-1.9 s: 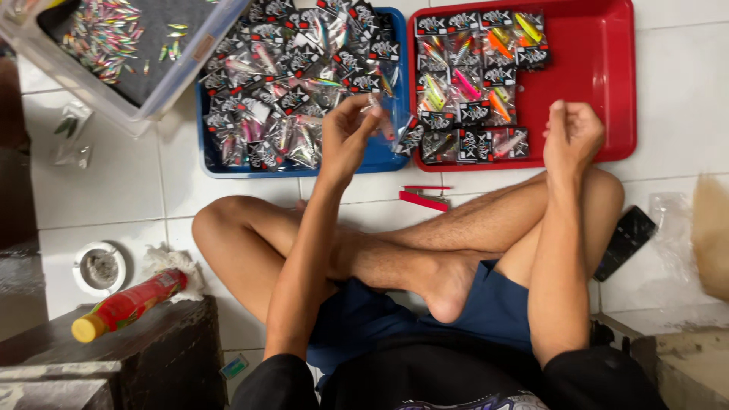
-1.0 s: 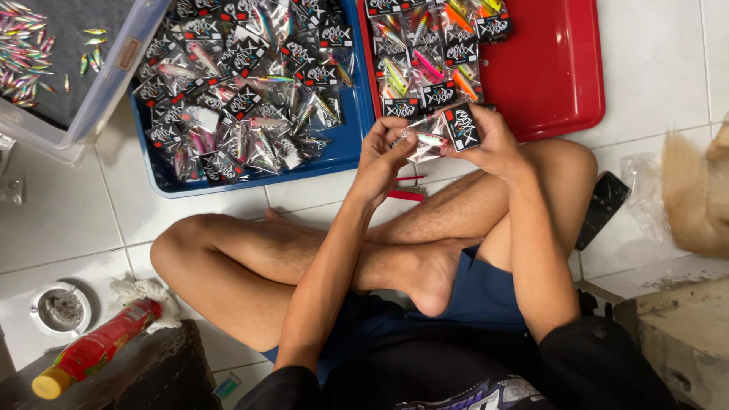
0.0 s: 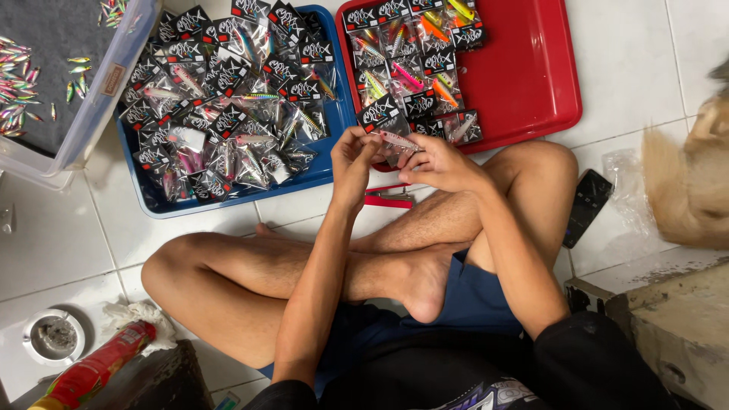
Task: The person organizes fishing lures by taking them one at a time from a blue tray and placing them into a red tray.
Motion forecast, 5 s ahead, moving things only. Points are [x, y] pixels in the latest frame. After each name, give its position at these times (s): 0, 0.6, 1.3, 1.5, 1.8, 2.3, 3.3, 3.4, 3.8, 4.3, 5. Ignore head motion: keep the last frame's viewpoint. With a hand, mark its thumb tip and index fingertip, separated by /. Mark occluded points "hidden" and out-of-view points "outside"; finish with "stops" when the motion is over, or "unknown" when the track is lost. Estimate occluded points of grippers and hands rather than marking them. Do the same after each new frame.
bagged pink-white lure with black header card: [391, 134] [393, 137] [394, 140] [402, 138] [480, 112] [462, 129] [454, 131] stops
left hand: [380, 144]/[378, 142] [381, 141]/[378, 140] [381, 138]/[380, 128] [401, 150]/[388, 130] [396, 150]/[387, 131] [392, 148]/[386, 137] [389, 147]/[385, 139] [390, 148]/[385, 139] [381, 153]/[375, 143] [275, 158]/[247, 120] [374, 150]/[377, 151]
right hand: [402, 185]/[395, 156] [397, 166]/[395, 157] [402, 151]/[401, 145] [402, 154]/[404, 141] [476, 114]/[488, 106] [466, 136]/[479, 118] [484, 135]/[484, 126] [483, 135]/[483, 125] [481, 125]/[484, 116] [497, 98]/[502, 93] [435, 130]/[427, 126]

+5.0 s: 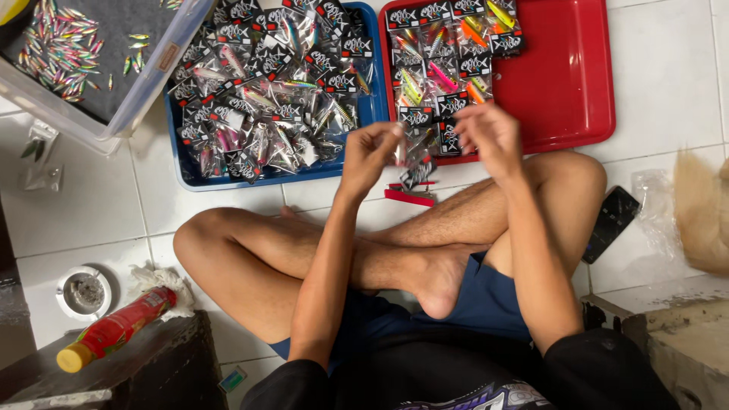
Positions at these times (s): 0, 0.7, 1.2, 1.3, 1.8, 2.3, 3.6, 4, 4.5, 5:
bagged pale pink lure with black header card: [412, 157] [505, 128] [493, 130] [501, 124] [517, 108] [498, 135] [490, 135] stops
left hand: [410, 138]/[412, 140] [444, 169]/[436, 151] [440, 164]/[433, 149] [441, 165]/[433, 149] [438, 160]/[432, 147] [433, 156]/[430, 147] [435, 160]/[429, 148] [435, 160]/[429, 149] [435, 160]/[429, 149] [403, 175]/[390, 164]
right hand: [470, 126]/[462, 122] [515, 134]/[528, 120] [510, 138]/[522, 125] [517, 134]/[525, 116] [539, 127]/[538, 108] [513, 135]/[519, 116] [513, 138]/[518, 119] [514, 138]/[520, 119] [512, 137]/[520, 119] [517, 113]/[523, 84]

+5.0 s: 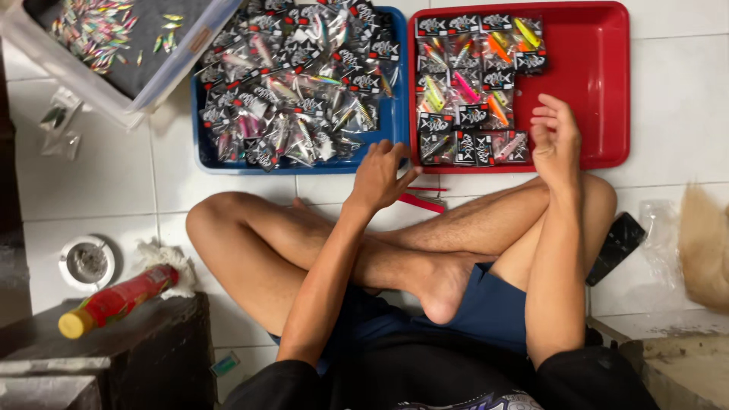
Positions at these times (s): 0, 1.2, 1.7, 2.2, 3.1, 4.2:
clear plastic bin of loose lures: [123, 43] [123, 43] [123, 43] [123, 43] [123, 43] [146, 32]
left hand: [419, 177]/[406, 164] [407, 175]/[399, 147] [407, 177]/[399, 148] [405, 176]/[398, 150] [405, 179]/[400, 152] [116, 74]/[145, 101]
right hand: [538, 124]/[545, 98] [606, 91]/[643, 77] [619, 113]/[628, 80] [609, 111]/[626, 84] [617, 112]/[630, 84] [621, 101]/[630, 81]

